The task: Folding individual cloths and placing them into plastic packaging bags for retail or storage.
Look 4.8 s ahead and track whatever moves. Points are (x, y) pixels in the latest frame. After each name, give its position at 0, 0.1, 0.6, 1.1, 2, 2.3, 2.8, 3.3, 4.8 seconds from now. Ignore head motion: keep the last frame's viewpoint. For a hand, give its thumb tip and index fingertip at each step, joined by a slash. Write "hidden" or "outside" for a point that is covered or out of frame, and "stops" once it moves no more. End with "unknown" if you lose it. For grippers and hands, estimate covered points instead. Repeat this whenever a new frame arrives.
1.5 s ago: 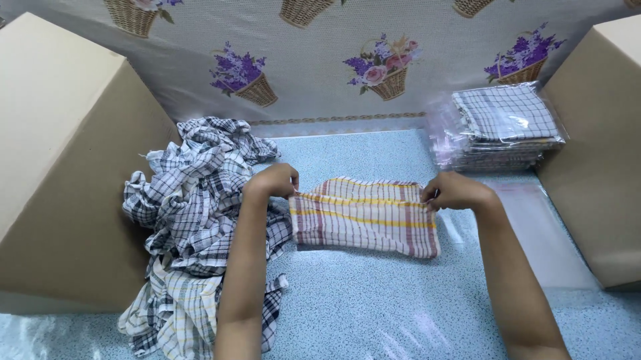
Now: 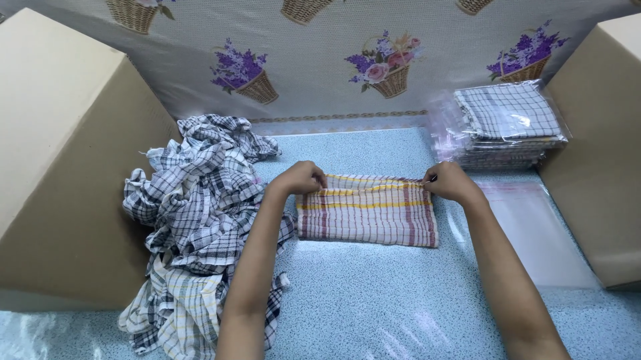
white cloth with yellow and maroon stripes: (367, 211) (368, 211) (366, 209) (365, 216) (365, 207) (365, 204) (366, 204) (360, 192) (373, 180)
left hand: (320, 190)/(326, 191) (309, 190)/(317, 191) (309, 191)/(304, 192) (309, 180)/(304, 186) (308, 181)/(308, 183) (309, 179)/(302, 180) (304, 183)/(306, 174) (298, 158)/(300, 152) (292, 155)/(293, 142)
right hand: (423, 190)/(423, 188) (423, 189)/(425, 187) (425, 184)/(423, 180) (427, 190)/(426, 192) (420, 177)/(417, 174) (420, 176)/(416, 171) (416, 175)/(414, 171) (422, 169)/(420, 162) (455, 146)/(452, 137)

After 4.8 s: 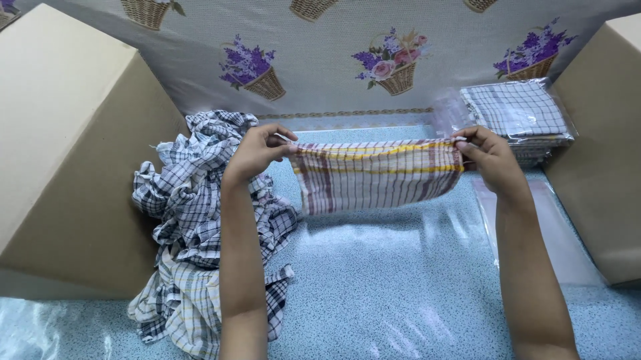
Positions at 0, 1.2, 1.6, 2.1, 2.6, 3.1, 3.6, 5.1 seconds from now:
white cloth with yellow and maroon stripes: (376, 176) (362, 187) (363, 186) (364, 188) (367, 187) (367, 187) (374, 190) (378, 197)
left hand: (295, 151)/(296, 138) (344, 180)/(322, 164) (343, 183)/(319, 162) (334, 183)/(313, 161) (310, 176)/(298, 175) (309, 177)/(305, 174) (320, 175)/(328, 154) (357, 199)/(347, 173)
right hand: (459, 143)/(456, 135) (371, 200)/(378, 174) (382, 202)/(390, 172) (383, 206)/(391, 172) (343, 211)/(350, 172) (330, 216)/(341, 166) (336, 208)/(337, 169) (363, 192)/(360, 173)

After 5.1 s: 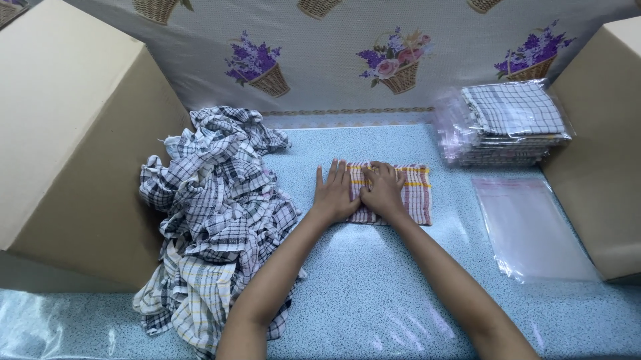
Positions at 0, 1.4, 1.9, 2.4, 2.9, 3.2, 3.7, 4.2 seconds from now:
white cloth with yellow and maroon stripes: (381, 194) (367, 179) (365, 186) (360, 195) (356, 190) (356, 191) (364, 185) (366, 187)
left hand: (360, 196)/(350, 171) (363, 188)/(347, 169) (376, 201)/(354, 176) (379, 152)/(359, 158) (348, 169)/(349, 157) (345, 170)/(347, 163) (338, 173)/(337, 169) (338, 176)/(336, 171)
right hand: (366, 189)/(363, 171) (366, 208)/(373, 198) (399, 184)/(405, 184) (383, 184)/(380, 170) (362, 203)/(357, 197) (363, 208)/(358, 196) (387, 196)/(387, 193) (390, 190)/(395, 194)

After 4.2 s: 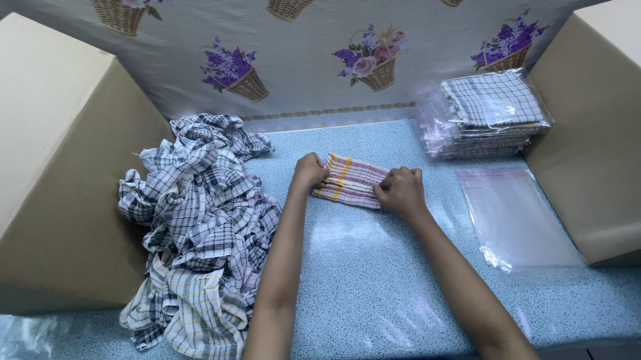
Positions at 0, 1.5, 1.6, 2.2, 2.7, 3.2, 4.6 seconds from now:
white cloth with yellow and maroon stripes: (353, 183) (363, 188) (363, 196) (360, 192) (358, 200) stops
left hand: (324, 174)/(321, 169) (356, 194)/(346, 178) (354, 190)/(345, 182) (340, 157)/(343, 154) (336, 189)/(339, 186) (364, 189)/(361, 174) (362, 201)/(360, 171)
right hand: (376, 185)/(381, 189) (382, 183)/(378, 178) (383, 181)/(379, 176) (397, 165)/(389, 157) (387, 196)/(382, 194) (378, 189)/(367, 178) (457, 184)/(457, 177)

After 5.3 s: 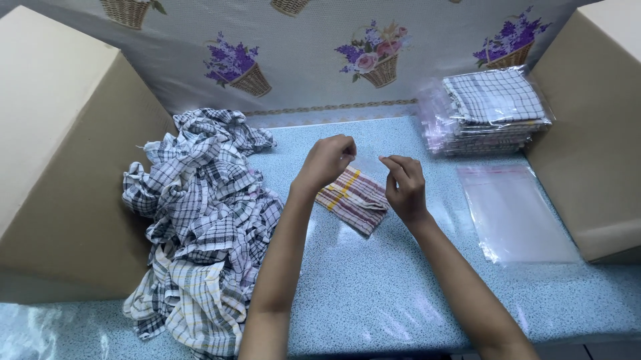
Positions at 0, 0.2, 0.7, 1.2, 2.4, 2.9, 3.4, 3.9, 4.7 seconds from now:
white cloth with yellow and maroon stripes: (354, 200) (354, 200) (354, 200) (354, 200) (351, 197) (347, 194) (360, 214) (367, 215) (366, 203)
clear plastic packaging bag: (363, 185) (360, 184) (370, 187) (364, 158) (350, 171) (325, 151) (311, 150) (332, 160) (340, 165)
left hand: (351, 158)/(353, 156) (342, 156)/(345, 155) (371, 166)/(367, 161) (338, 118)/(344, 127) (339, 172)/(347, 165) (322, 167)/(320, 152) (328, 163)/(307, 148) (343, 181)/(341, 158) (332, 201)/(336, 161)
right hand: (395, 166)/(380, 160) (390, 163)/(382, 157) (380, 160)/(378, 169) (393, 164)/(387, 155) (368, 181)/(366, 169) (355, 183)/(355, 159) (348, 206)/(345, 191) (351, 212)/(341, 197) (350, 189)/(360, 174)

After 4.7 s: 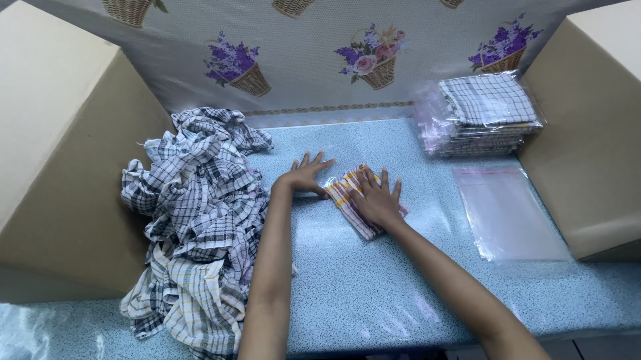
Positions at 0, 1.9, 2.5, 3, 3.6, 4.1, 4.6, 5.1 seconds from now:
white cloth with yellow and maroon stripes: (365, 202) (336, 169) (345, 172) (357, 183) (353, 193) (356, 192) (361, 198) (365, 205)
clear plastic packaging bag: (339, 165) (334, 161) (344, 174) (360, 189) (356, 194) (357, 193) (362, 198) (366, 205)
left hand: (330, 200)/(335, 161) (325, 350)/(322, 346) (317, 150)/(321, 144) (321, 167)/(333, 158) (337, 168)/(338, 165) (351, 181)/(347, 165) (360, 192)/(358, 168) (367, 191)/(352, 177)
right hand: (349, 188)/(358, 174) (308, 172)/(311, 156) (321, 184)/(319, 164) (331, 193)/(326, 175) (345, 203)/(343, 180) (375, 215)/(369, 198) (392, 206)/(387, 199) (393, 194)/(404, 191)

